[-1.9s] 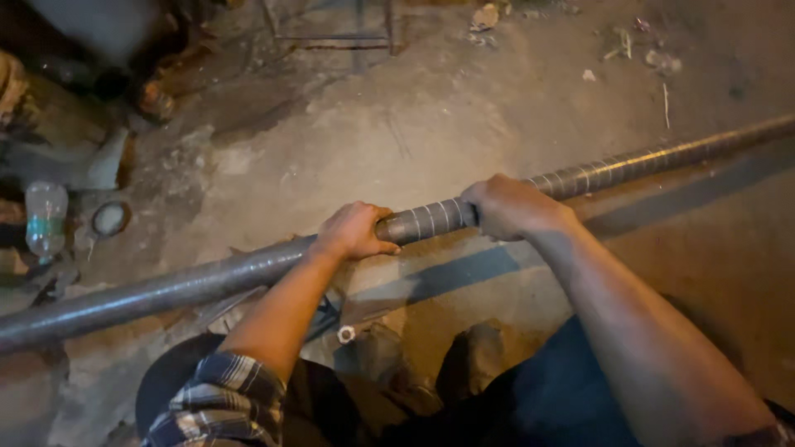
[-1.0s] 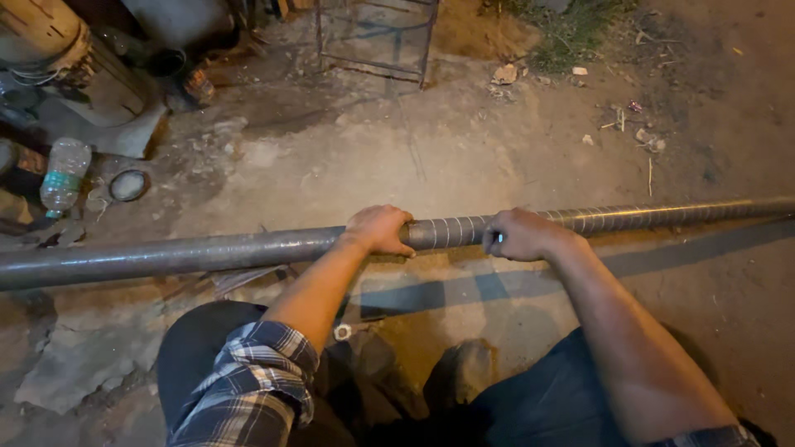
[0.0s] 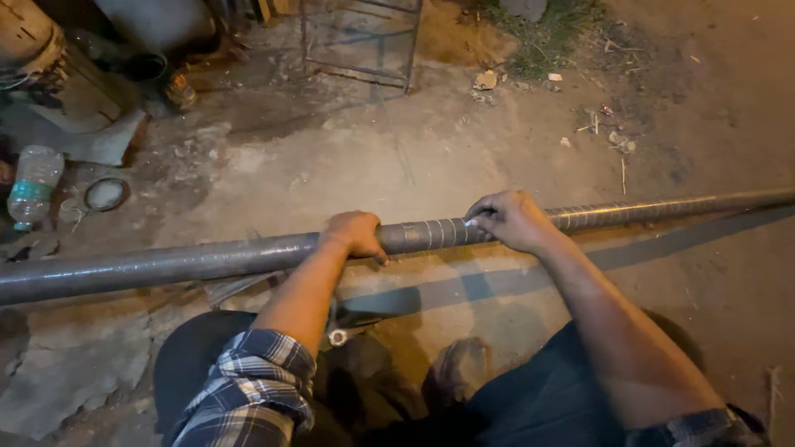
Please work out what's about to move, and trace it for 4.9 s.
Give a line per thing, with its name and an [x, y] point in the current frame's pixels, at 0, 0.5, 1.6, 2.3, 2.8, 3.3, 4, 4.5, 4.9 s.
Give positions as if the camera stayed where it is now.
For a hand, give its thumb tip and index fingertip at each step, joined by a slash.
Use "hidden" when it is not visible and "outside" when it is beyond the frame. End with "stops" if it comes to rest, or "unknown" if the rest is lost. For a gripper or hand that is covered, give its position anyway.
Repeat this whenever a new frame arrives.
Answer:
long metal pipe with white ring marks: [404, 237] [396, 239] [383, 242] [375, 247] [371, 246] [389, 244] stops
small white chalk piece: [471, 222] [427, 230] hidden hidden hidden hidden hidden hidden hidden
short dark metal strip: hidden hidden hidden hidden [377, 302] [382, 282] [379, 269] stops
left hand: [383, 267]/[373, 234] [386, 265]/[378, 239] [370, 268]/[365, 238] [364, 274]/[354, 243] [358, 272]/[351, 240] [382, 273]/[376, 226] [379, 267]/[375, 230] stops
right hand: [474, 223]/[470, 218] [430, 231]/[427, 224] [393, 258]/[393, 266] [352, 322]/[353, 317] [357, 316]/[356, 316] [379, 277]/[374, 285] [381, 253]/[376, 263] [384, 252]/[382, 262] [381, 260]/[377, 260]

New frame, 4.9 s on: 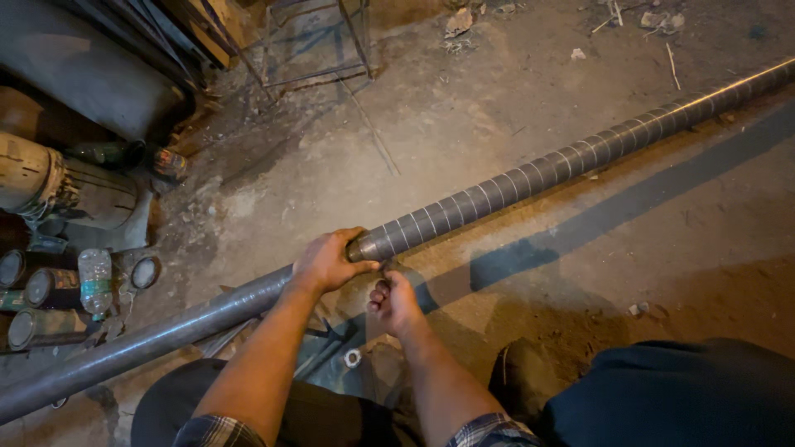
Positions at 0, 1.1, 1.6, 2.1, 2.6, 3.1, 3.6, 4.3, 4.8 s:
long metal pipe with white ring marks: [371, 245] [373, 245] [372, 245] [373, 244] [381, 241] [352, 249] stops
small white chalk piece: hidden hidden hidden hidden hidden [388, 219] [387, 187] [355, 198] [349, 205]
short dark metal strip: [381, 271] [387, 267] [386, 267] [389, 280] [391, 292] [394, 304] stops
left hand: [377, 269]/[364, 231] [380, 267]/[366, 230] [379, 267]/[364, 230] [385, 266]/[369, 225] [393, 266]/[374, 213] [338, 238]/[327, 209] [346, 230]/[339, 206] [347, 217]/[338, 203] [344, 216]/[335, 203]
right hand: [382, 260]/[377, 263] [384, 250]/[375, 258] [389, 247]/[376, 260] [370, 289]/[376, 301] [359, 318]/[351, 315] [386, 231]/[379, 229] [377, 163]/[372, 166] [363, 189]/[359, 190] [352, 197]/[353, 196]

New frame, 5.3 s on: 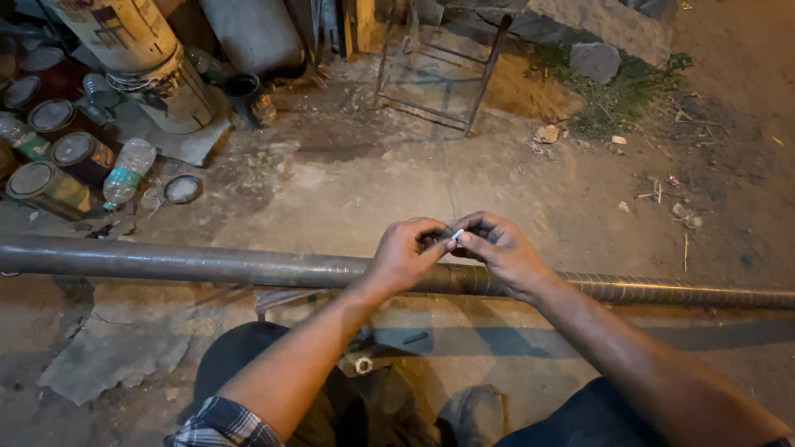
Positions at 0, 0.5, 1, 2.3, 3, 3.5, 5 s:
left hand: [451, 244]/[449, 235] [455, 241]/[450, 226] [456, 249]/[453, 236] [443, 246]/[448, 245] [448, 248]/[447, 249] [440, 249]/[446, 247] [439, 254]/[440, 250]

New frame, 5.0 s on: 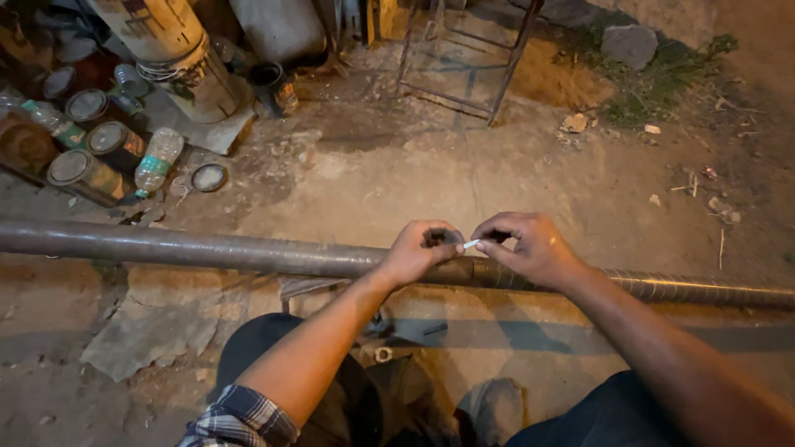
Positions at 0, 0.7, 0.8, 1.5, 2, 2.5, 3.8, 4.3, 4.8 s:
small white chalk piece: [471, 245] [470, 246] [469, 246] [471, 243] [483, 260] [478, 267] [473, 261] stops
left hand: [460, 250]/[461, 246] [457, 250]/[460, 248] [456, 250]/[459, 249] [457, 248]/[460, 247] [431, 291]/[439, 250] [428, 282]/[441, 256] [427, 290]/[431, 260] [426, 281]/[429, 266] [431, 283]/[441, 258]
right hand: [483, 246]/[478, 238] [481, 248]/[477, 240] [480, 249]/[476, 239] [482, 245]/[476, 237] [486, 265]/[482, 257] [481, 266]/[480, 260] [477, 262]/[475, 256] stops

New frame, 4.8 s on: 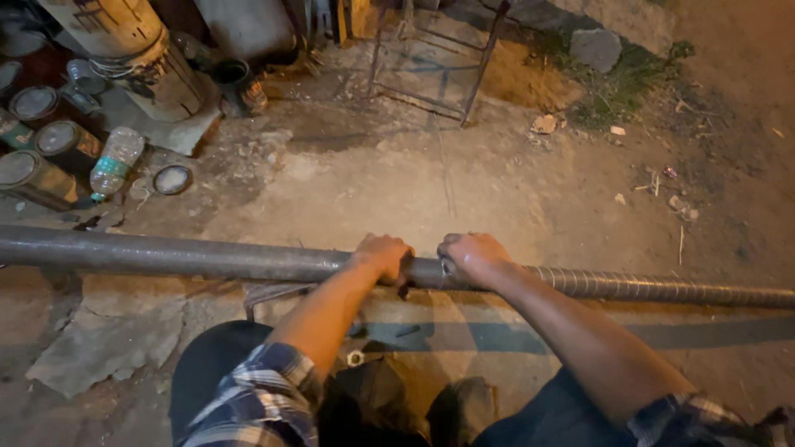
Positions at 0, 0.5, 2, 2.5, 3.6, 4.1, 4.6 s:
long metal pipe with white ring marks: [421, 272] [425, 276] [430, 280] [430, 277] [435, 283] stops
left hand: [403, 286]/[413, 260] [404, 277]/[412, 262] [409, 289]/[413, 276] [414, 296]/[416, 272] [419, 284]/[426, 269] [415, 303]/[418, 285] [422, 288]/[428, 269]
right hand: [447, 263]/[445, 258] [454, 263]/[448, 256] [456, 268]/[455, 265] [455, 268]/[455, 263] [462, 270]/[455, 264] [463, 277]/[463, 271] [462, 270]/[460, 267]

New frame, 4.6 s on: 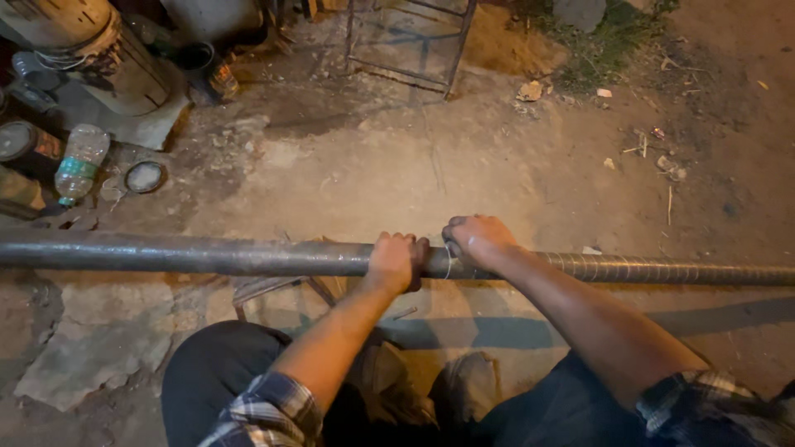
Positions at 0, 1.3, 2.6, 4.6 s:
long metal pipe with white ring marks: [431, 262] [426, 260] [440, 248] [413, 255]
small white chalk piece: [447, 246] [464, 178] hidden hidden
left hand: [414, 266]/[419, 246] [408, 261]/[411, 250] [424, 256]/[426, 237] [399, 272]/[400, 245]
right hand: [453, 245]/[451, 242] [471, 178]/[467, 178] [564, 244]/[566, 239] unknown

